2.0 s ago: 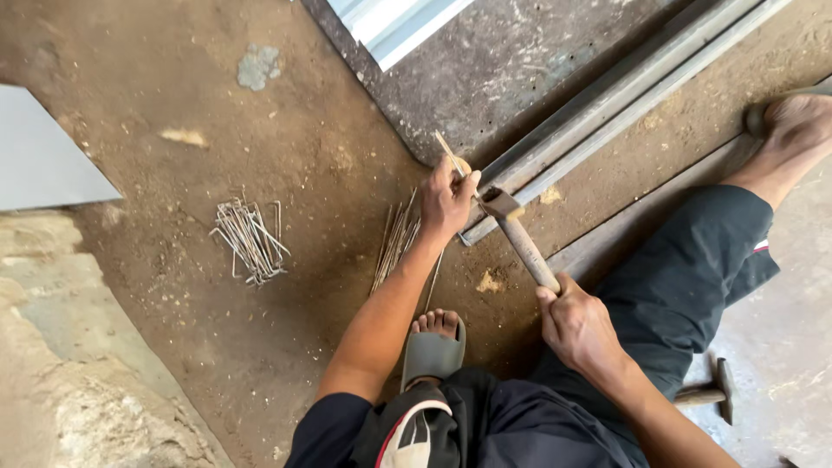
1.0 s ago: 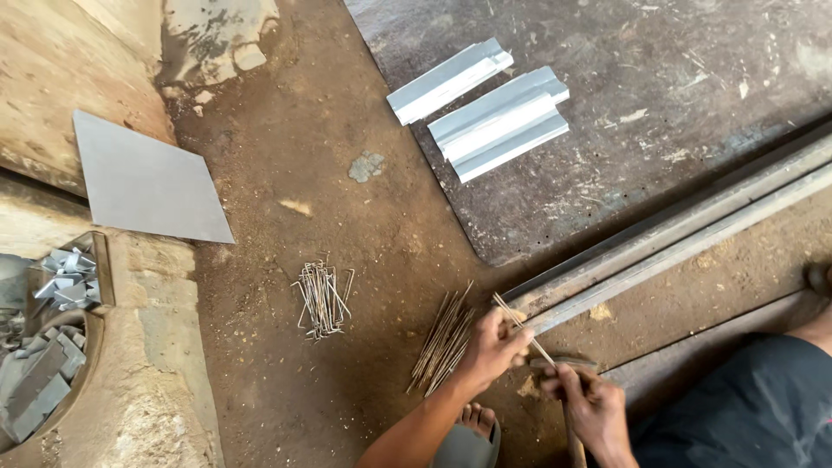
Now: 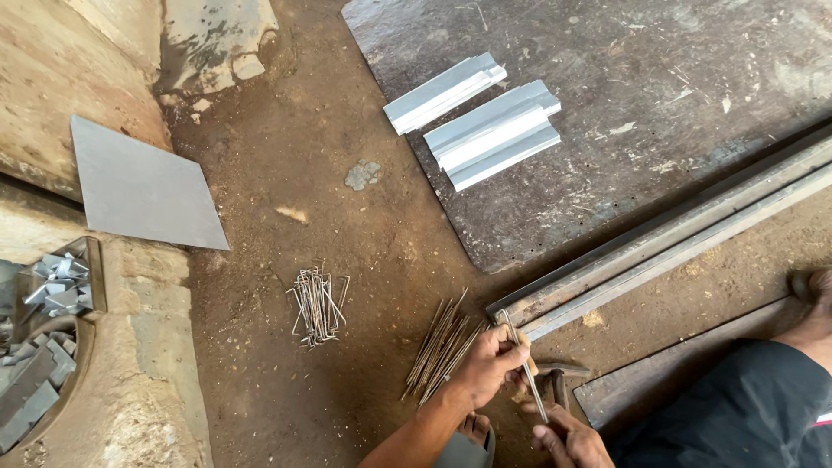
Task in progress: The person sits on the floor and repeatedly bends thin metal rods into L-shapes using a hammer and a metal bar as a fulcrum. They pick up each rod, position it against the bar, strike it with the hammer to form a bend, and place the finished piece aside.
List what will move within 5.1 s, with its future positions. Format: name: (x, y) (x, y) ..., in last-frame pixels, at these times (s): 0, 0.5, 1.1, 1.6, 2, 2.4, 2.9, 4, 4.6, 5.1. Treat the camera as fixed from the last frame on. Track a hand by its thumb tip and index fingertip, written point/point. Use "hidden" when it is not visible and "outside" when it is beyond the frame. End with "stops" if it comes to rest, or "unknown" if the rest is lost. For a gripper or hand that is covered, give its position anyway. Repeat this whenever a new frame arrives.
wooden-handled hammer: (562, 406) (561, 409) (555, 356) (550, 349) (569, 363) (553, 348) (565, 354) (572, 418) (571, 410) (565, 416)
small bunch of thin metal rods: (525, 365) (496, 299) (504, 297) (506, 297) (507, 297) (506, 293) (507, 293) (440, 296) (319, 297) hidden
left hand: (527, 349)/(526, 347) (501, 292)/(497, 294) (509, 283)/(505, 285) (511, 289)/(507, 291) (511, 288)/(506, 289) (514, 286)/(507, 288) (518, 287)/(509, 288) (441, 282)/(436, 286) (337, 299)/(314, 289) (451, 346)/(440, 339)
right hand: (543, 427)/(534, 407) (555, 425)/(562, 426) (574, 409)/(583, 439) (569, 402)/(577, 425) (579, 402)/(582, 418) (567, 401)/(576, 412) (582, 392)/(583, 402) (561, 444)/outside (551, 446)/outside (547, 439)/(571, 461)

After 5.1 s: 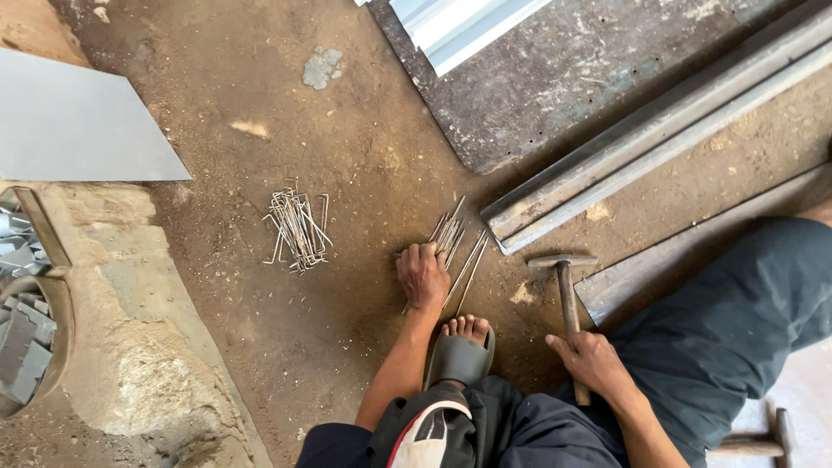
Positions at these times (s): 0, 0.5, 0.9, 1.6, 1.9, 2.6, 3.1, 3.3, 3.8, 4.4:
wooden-handled hammer: (569, 316) (575, 317) (575, 307) (575, 307) (575, 307) (592, 271) (570, 264) (573, 242) (558, 230) (559, 219)
small bunch of thin metal rods: hidden (432, 260) (460, 241) (503, 262) (510, 263) (498, 173) (504, 178) (502, 172) (501, 167) (504, 161)
left hand: (445, 252)/(433, 246) (441, 250)/(438, 251) (454, 231)/(454, 234) (501, 239)/(501, 242) (513, 255)/(513, 255) (509, 166)/(503, 166) (513, 167)/(506, 168) (511, 167)/(505, 168) (515, 167)/(506, 170) (520, 166)/(509, 167)
right hand: (549, 336)/(572, 353) (552, 342)/(579, 363) (539, 312)/(547, 312) (532, 327)/(540, 334) (541, 333)/(545, 325) (580, 314)/(598, 336) (590, 301)/(595, 315) (593, 297)/(597, 313) (584, 296)/(592, 307) (588, 295)/(600, 309)

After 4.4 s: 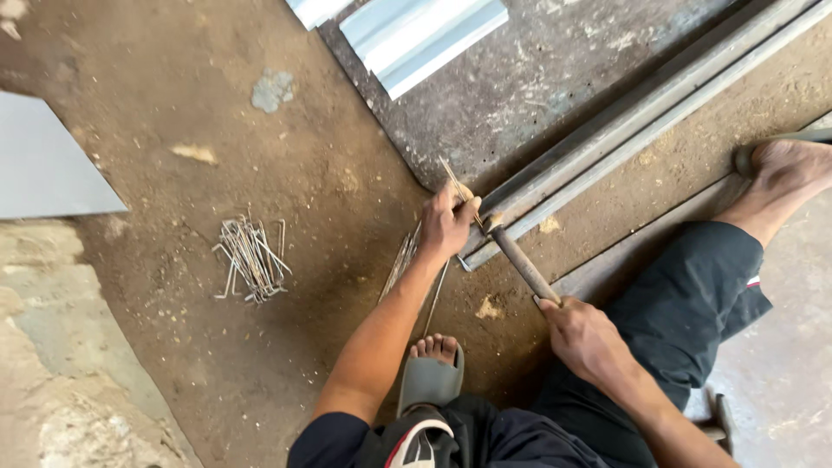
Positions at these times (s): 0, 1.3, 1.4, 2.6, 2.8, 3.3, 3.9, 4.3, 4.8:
wooden-handled hammer: (523, 265) (581, 406) (581, 406) (581, 406) (581, 406) (549, 319) (499, 276) (508, 292) (566, 325)
small bunch of thin metal rods: (463, 194) (470, 245) (469, 253) (487, 295) (486, 279) (462, 206) (462, 202) (465, 203) (469, 204)
left hand: (478, 199)/(467, 199) (479, 238)/(470, 239) (484, 254)/(477, 254) (486, 273)/(485, 273) (482, 267)/(479, 268) (467, 193)/(464, 196) (470, 196)/(465, 197) stops
right hand: (545, 315)/(556, 326) (522, 295)/(517, 291) (523, 288)/(513, 297) (507, 356)/(516, 355) (511, 342)/(511, 328) (531, 335)/(546, 345) (544, 323)/(551, 332) (539, 323)/(551, 338) (564, 311)/(562, 317)

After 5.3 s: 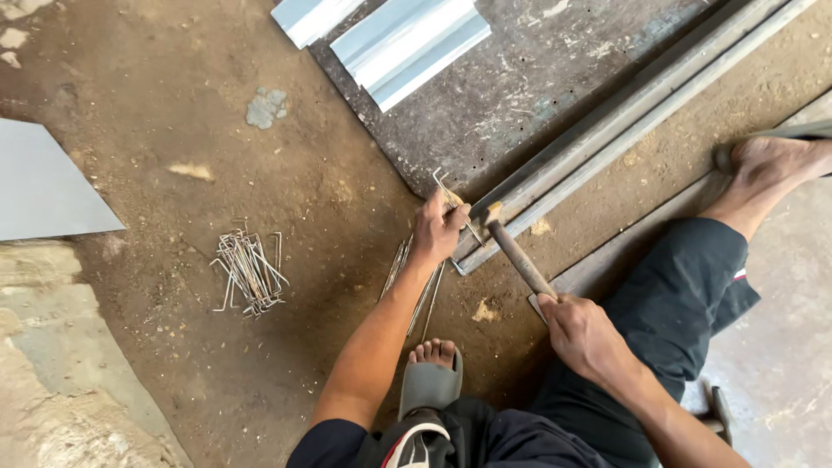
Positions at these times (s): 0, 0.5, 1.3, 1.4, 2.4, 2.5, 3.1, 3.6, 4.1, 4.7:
wooden-handled hammer: (520, 261) (511, 271) (551, 302) (538, 324) (520, 320) (521, 321) (531, 327) stops
small bunch of thin metal rods: (459, 208) (457, 207) (425, 215) (415, 215) hidden hidden hidden hidden hidden hidden
small bunch of thin metal rods: hidden hidden hidden hidden hidden hidden hidden (385, 286) (467, 286) (469, 297)
left hand: (467, 205)/(458, 206) (468, 206)/(457, 206) (430, 203)/(426, 208) (419, 204)/(414, 211) (413, 291)/(383, 271) (407, 286)/(395, 280) (398, 290)/(394, 290) (391, 283)/(391, 280) (471, 284)/(476, 279) (467, 282)/(468, 284)
right hand: (533, 314)/(543, 329) (534, 312)/(548, 326) (554, 324)/(551, 365) (531, 343)/(547, 374) (504, 339)/(528, 350) (499, 346)/(520, 348) (508, 343)/(531, 352) (510, 342)/(534, 346) (487, 326)/(485, 356) (492, 359)/(490, 337)

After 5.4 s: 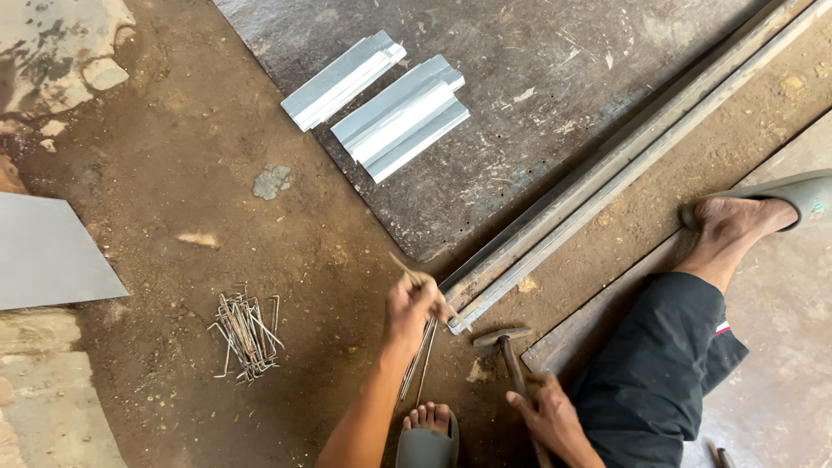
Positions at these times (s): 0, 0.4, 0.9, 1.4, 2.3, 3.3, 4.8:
wooden-handled hammer: (517, 382) (526, 357) (519, 351) (509, 321) (502, 325) (536, 355) (519, 381)
small bunch of thin metal rods: (426, 289) (442, 277) (443, 272) (444, 268) (442, 265) (418, 274) (476, 349)
left hand: (433, 284)/(433, 290) (445, 266)/(442, 266) (449, 264)/(446, 264) (451, 264)/(444, 265) (457, 263)/(443, 266) (423, 264)/(420, 271) (480, 341)/(480, 340)
right hand: (504, 392)/(525, 388) (526, 386)/(533, 401) (537, 374)/(539, 388) (518, 373)/(532, 389) (520, 376)/(539, 395) (538, 379)/(544, 427) (500, 386)/(496, 401)

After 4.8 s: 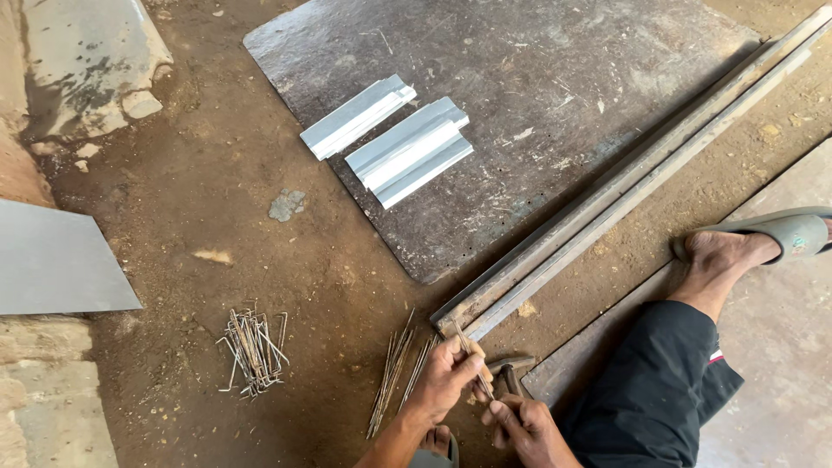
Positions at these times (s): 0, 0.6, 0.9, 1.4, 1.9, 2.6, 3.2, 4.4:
wooden-handled hammer: (517, 400) (517, 400) (526, 409) (514, 362) (502, 353) (499, 339) (498, 344) (526, 401)
small bunch of thin metal rods: (476, 365) (481, 369) (424, 309) (445, 297) (447, 298) (447, 296) (448, 291) (396, 293)
left hand: (480, 356)/(480, 355) (477, 348)/(477, 350) (434, 297)/(432, 298) (452, 291)/(450, 293) (452, 291)/(449, 293) (454, 291)/(449, 292) (458, 290)/(448, 288) (400, 281)/(396, 290)
right hand: (499, 404)/(495, 419) (500, 423)/(502, 414) (510, 404)/(527, 399) (520, 398)/(539, 422) (517, 390)/(525, 402) (514, 383)/(528, 400) (515, 384)/(529, 397) (518, 425)/(542, 452)

